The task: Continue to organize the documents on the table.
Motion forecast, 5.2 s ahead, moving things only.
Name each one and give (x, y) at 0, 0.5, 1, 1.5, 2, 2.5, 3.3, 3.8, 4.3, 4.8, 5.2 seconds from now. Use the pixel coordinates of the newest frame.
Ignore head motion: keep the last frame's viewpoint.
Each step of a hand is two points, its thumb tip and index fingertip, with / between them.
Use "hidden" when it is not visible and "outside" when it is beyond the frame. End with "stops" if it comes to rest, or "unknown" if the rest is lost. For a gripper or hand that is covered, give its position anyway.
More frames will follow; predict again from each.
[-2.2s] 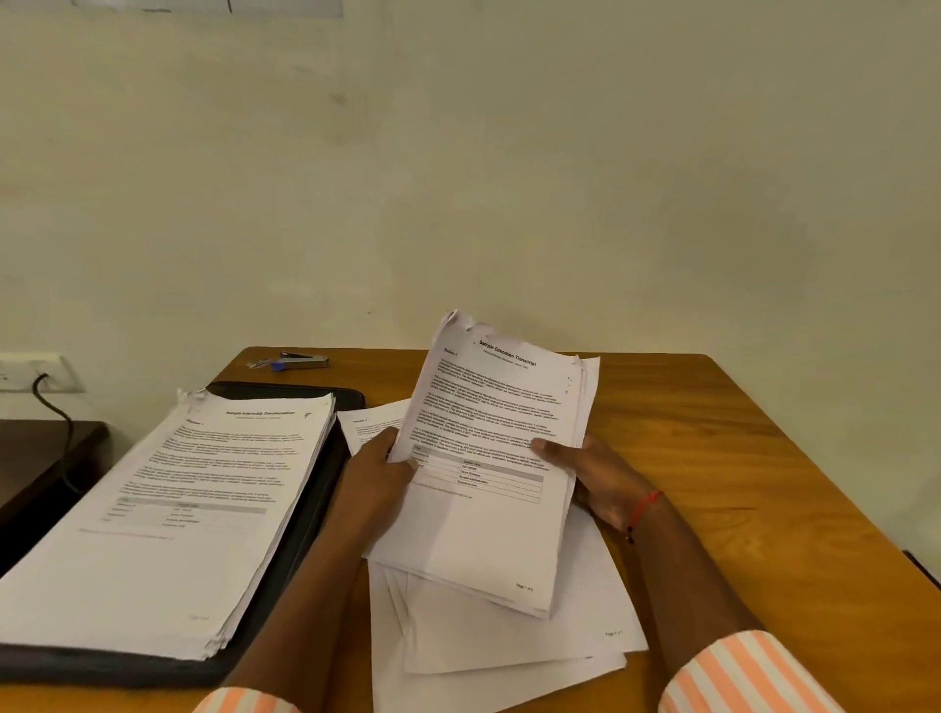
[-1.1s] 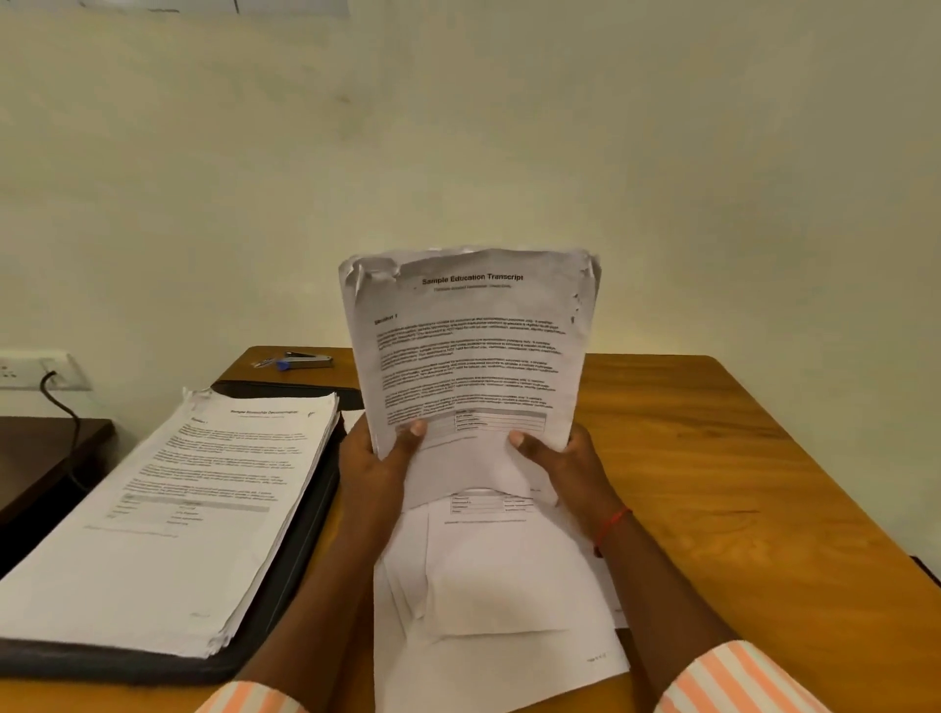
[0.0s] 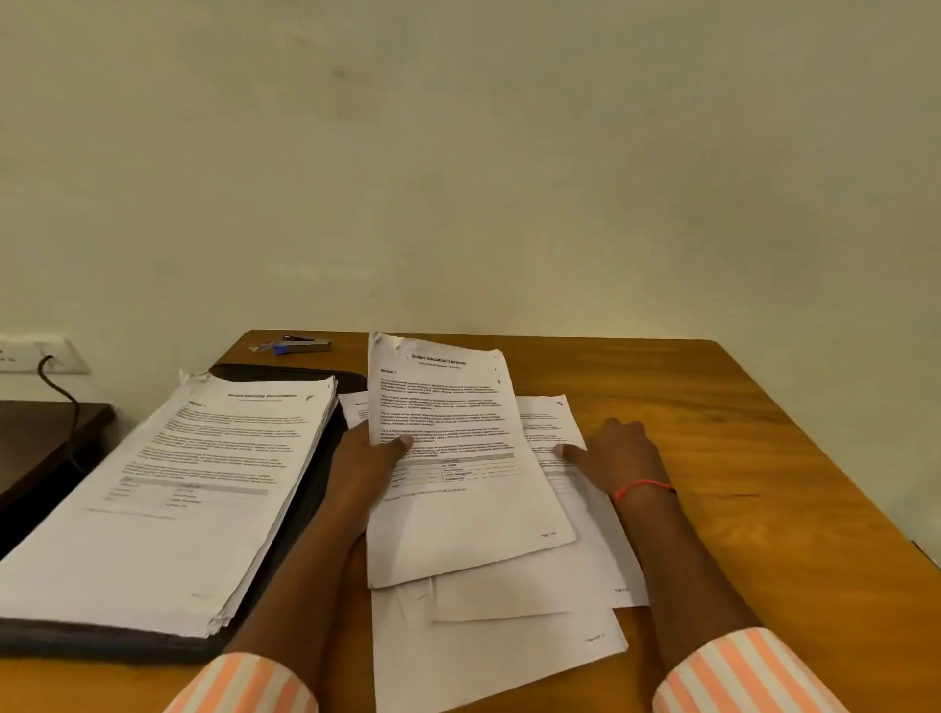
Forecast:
education transcript paper stack: (456, 456) (462, 461) (465, 463) (457, 437) (476, 485) (479, 480) (488, 473) (487, 457) (471, 366) (485, 348) (460, 440)
printed paper sheet: (576, 515) (570, 514) (575, 510) (571, 490) (586, 434) (587, 438) hidden hidden hidden hidden hidden
left hand: (413, 435)/(407, 417) (415, 439)/(413, 424) (421, 442)/(420, 425) (406, 433)/(404, 409) (433, 455)/(433, 436) (438, 452)/(438, 431) (419, 411)/(423, 411) (416, 410)/(402, 387) (399, 355)/(383, 340) (423, 379)/(417, 369) (405, 425)/(406, 405)
right hand: (552, 441)/(595, 453) (546, 458)/(566, 447) (542, 461)/(568, 437) (556, 430)/(557, 423) (607, 402)/(604, 400) (596, 401)/(595, 397) (560, 392)/(542, 401) (540, 414)/(547, 385) (519, 381)/(528, 354) (523, 401)/(531, 376) (549, 440)/(548, 450)

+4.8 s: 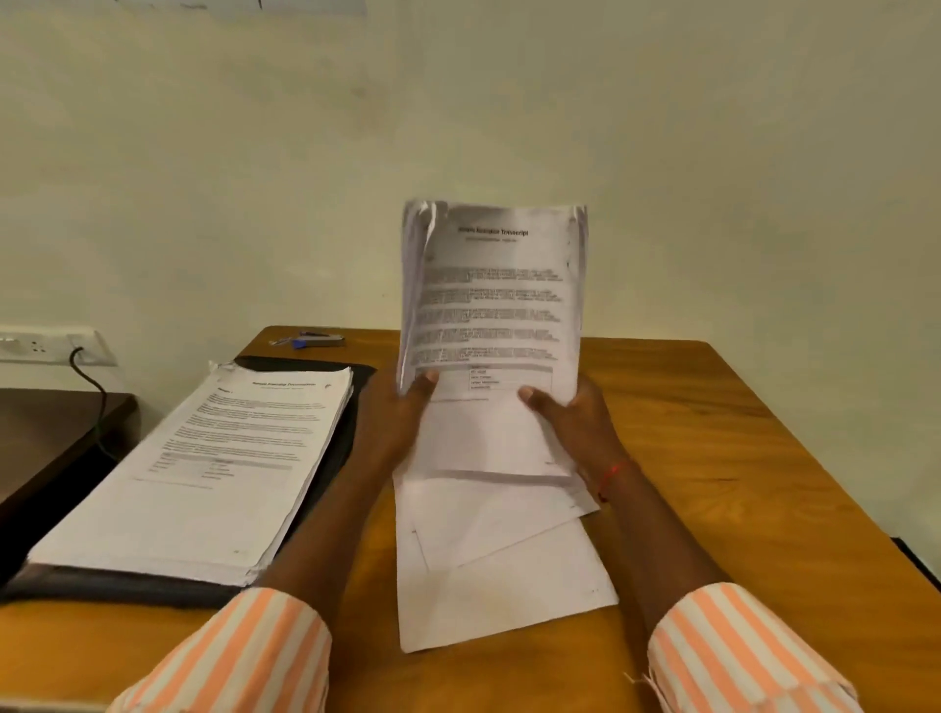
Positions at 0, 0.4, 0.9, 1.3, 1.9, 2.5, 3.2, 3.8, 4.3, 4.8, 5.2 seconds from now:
education transcript paper stack: (490, 341) (465, 427) (460, 423) (461, 428) (462, 423) (471, 410) (481, 358) (482, 342) (418, 355) (436, 379) (462, 387)
printed paper sheet: (478, 507) (478, 507) (554, 461) (549, 353) (539, 354) hidden hidden hidden hidden hidden hidden
printed paper sheet: hidden hidden hidden (576, 492) (576, 492) (576, 492) (576, 492) (576, 492) (481, 478) (542, 394) (565, 378)
left hand: (434, 367)/(429, 359) (416, 412)/(416, 394) (410, 410)/(408, 392) (412, 413)/(411, 395) (412, 409)/(412, 391) (411, 393)/(412, 375) (428, 375)/(413, 352) (436, 388)/(425, 372) (381, 385)/(365, 372) (402, 403)/(390, 389) (426, 410)/(417, 393)
right hand: (523, 390)/(531, 368) (547, 428)/(546, 438) (531, 435)/(547, 446) (582, 400)/(582, 396) (574, 399)/(574, 394) (547, 397)/(525, 400) (517, 411)/(521, 386) (511, 420)/(517, 392) (511, 452)/(550, 438) (565, 413)/(577, 409) (580, 404)/(594, 393)

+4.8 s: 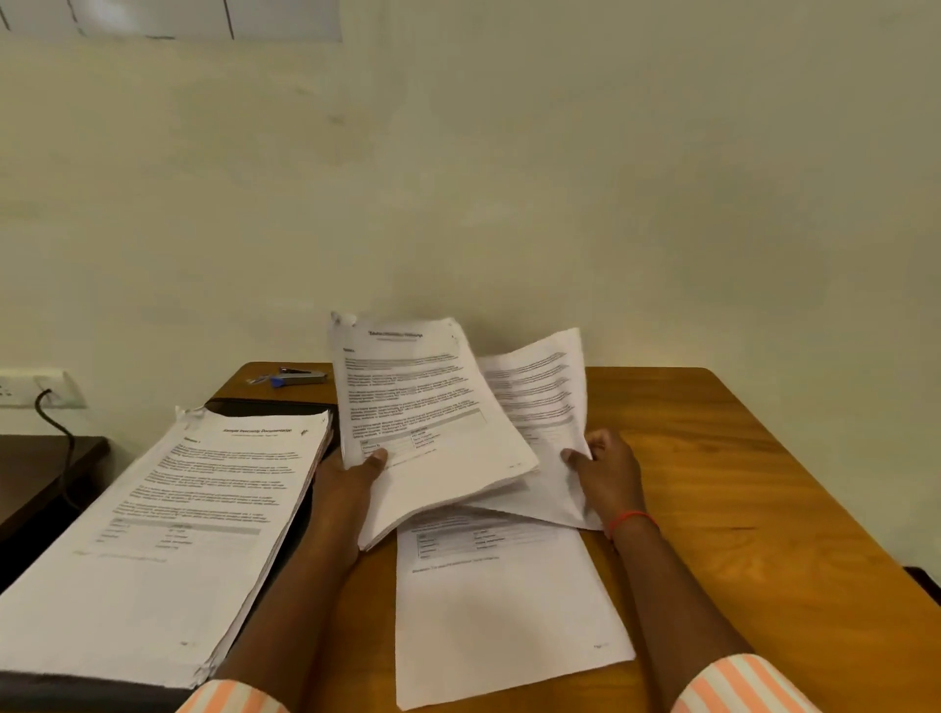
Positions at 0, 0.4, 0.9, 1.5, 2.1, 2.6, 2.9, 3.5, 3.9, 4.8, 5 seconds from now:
education transcript paper stack: (422, 422) (449, 430) (446, 427) (475, 448) (477, 392) (481, 401) (428, 393) (408, 409) (412, 416) (490, 456) (494, 449)
printed paper sheet: (537, 434) (561, 416) (558, 415) (567, 454) hidden hidden hidden hidden hidden hidden hidden
printed paper sheet: (500, 581) (500, 581) (500, 581) (500, 581) (500, 581) (500, 581) (500, 581) (523, 495) (554, 439) hidden hidden
left hand: (384, 450)/(371, 434) (410, 458)/(401, 437) (408, 452)/(398, 433) (426, 455)/(422, 435) (425, 397)/(409, 375) (433, 434)/(419, 418) (384, 426)/(372, 412) (370, 437)/(358, 426) (377, 441)/(358, 423) (436, 460)/(430, 436) (435, 453)/(405, 414)
right hand: (563, 454)/(576, 449) (578, 444)/(593, 432) (570, 446)/(583, 429) (575, 421)/(546, 428) (535, 412)/(550, 380) (519, 453)/(523, 426) (523, 437)/(529, 471) (556, 466)/(579, 434) (590, 445)/(608, 426) (582, 421)/(551, 426) (543, 443)/(553, 419)

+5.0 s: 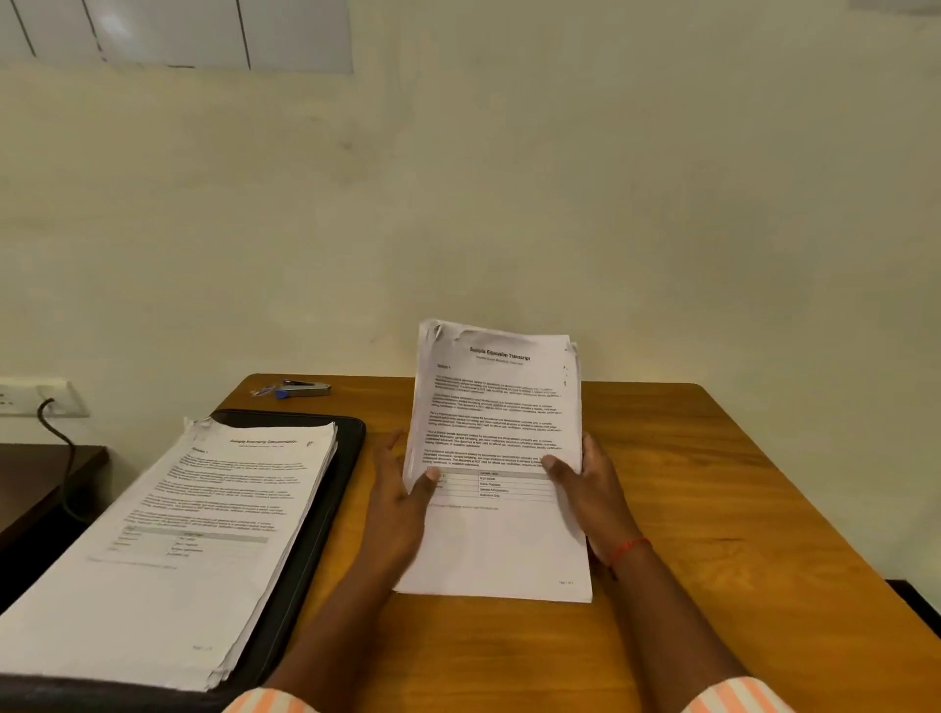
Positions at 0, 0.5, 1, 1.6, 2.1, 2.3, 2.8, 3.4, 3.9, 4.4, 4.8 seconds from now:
education transcript paper stack: (496, 462) (497, 453) (503, 482) (505, 473) (503, 466) (502, 485) (493, 565) (477, 578) (484, 548) (473, 484) (473, 482)
left hand: (439, 465)/(411, 428) (432, 411)/(418, 393) (442, 442)/(434, 428) (469, 484)/(448, 462) (462, 518)/(447, 496) (460, 531)/(445, 514) (418, 493)/(418, 499) (387, 447)/(399, 459) (380, 402)/(380, 394) (377, 408)/(382, 403) (385, 398)/(398, 406)
right hand: (542, 456)/(551, 433) (558, 433)/(574, 401) (548, 482)/(557, 445) (544, 500)/(554, 465) (536, 530)/(544, 500) (571, 460)/(563, 454) (551, 473)/(540, 454) (538, 485)/(529, 467) (556, 443)/(546, 431) (559, 440)/(561, 420) (547, 432)/(544, 419)

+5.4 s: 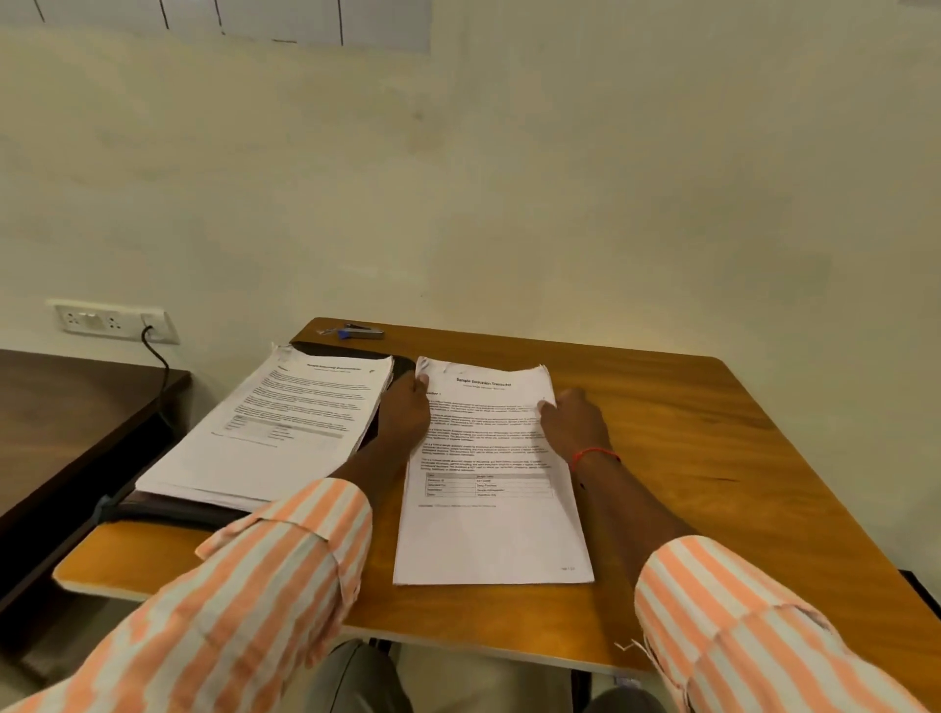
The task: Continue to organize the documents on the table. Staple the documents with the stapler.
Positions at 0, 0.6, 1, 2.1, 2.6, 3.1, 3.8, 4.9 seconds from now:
education transcript paper stack: (488, 465) (436, 463) (422, 460) (461, 474) (458, 496) (472, 506) (473, 508) (445, 475)
small blue and silver stapler: (360, 332) (360, 332) (357, 330) (430, 355) (437, 377) (442, 383) (439, 387) (393, 344)
left hand: (426, 373)/(429, 393) (384, 370)/(389, 393) (374, 371)/(383, 393) (413, 364)/(418, 384) (423, 371)/(432, 379) (421, 395)/(431, 406) (426, 392)/(431, 406) (386, 375)/(384, 385)
right hand: (540, 403)/(554, 403) (403, 340)/(406, 342) (360, 338)/(366, 325) (425, 367)/(435, 351) (432, 391)/(446, 370) (438, 401)/(455, 381) (436, 398)/(453, 384) (405, 351)/(405, 338)

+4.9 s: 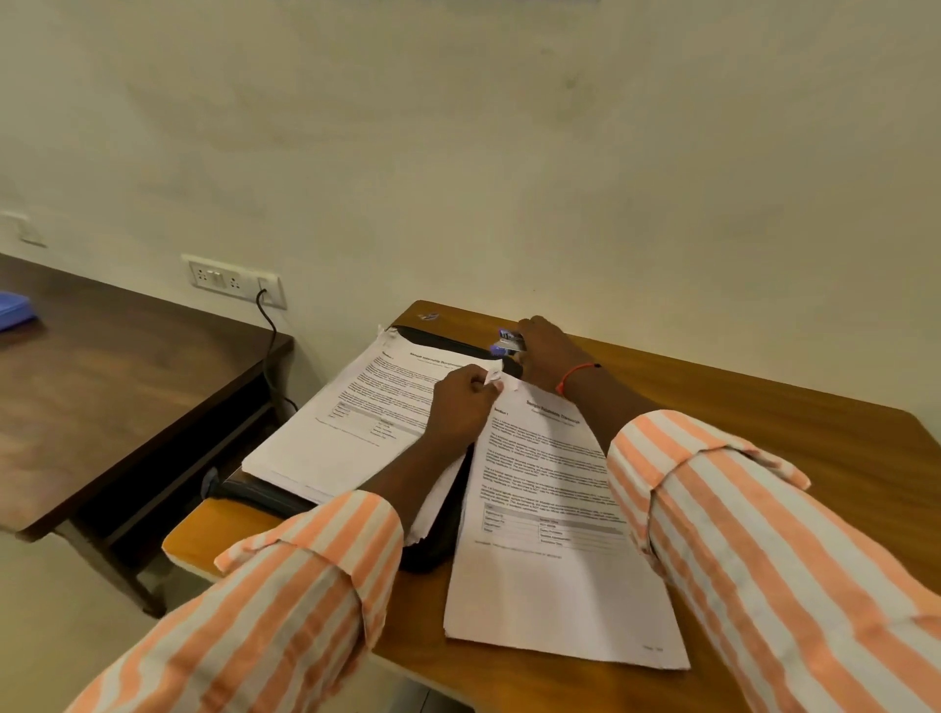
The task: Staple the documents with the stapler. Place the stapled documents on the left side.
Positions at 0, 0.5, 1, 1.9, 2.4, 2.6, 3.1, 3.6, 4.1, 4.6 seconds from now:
education transcript paper stack: (551, 507) (532, 510) (526, 503) (529, 459) (438, 427) (414, 420) (406, 425) (440, 408) (660, 367) (716, 437)
small blue and silver stapler: (507, 345) (472, 329) (462, 321) (471, 325) stops
left hand: (497, 380)/(494, 391) (485, 388)/(486, 400) (487, 383)/(484, 400) (457, 347)/(458, 353) (381, 385)/(363, 393) (348, 385)/(349, 385) (355, 380)/(340, 391) (387, 369)/(394, 361) (571, 335)/(577, 326) (652, 380)/(632, 362)
right hand: (518, 354)/(519, 338) (485, 334)/(487, 327) (478, 327)/(478, 321) (568, 368)/(576, 374) (494, 414)/(495, 404) (473, 400)/(480, 397) (463, 396)/(481, 400) (495, 395)/(525, 393) (723, 370)/(734, 353) (765, 441)/(779, 415)

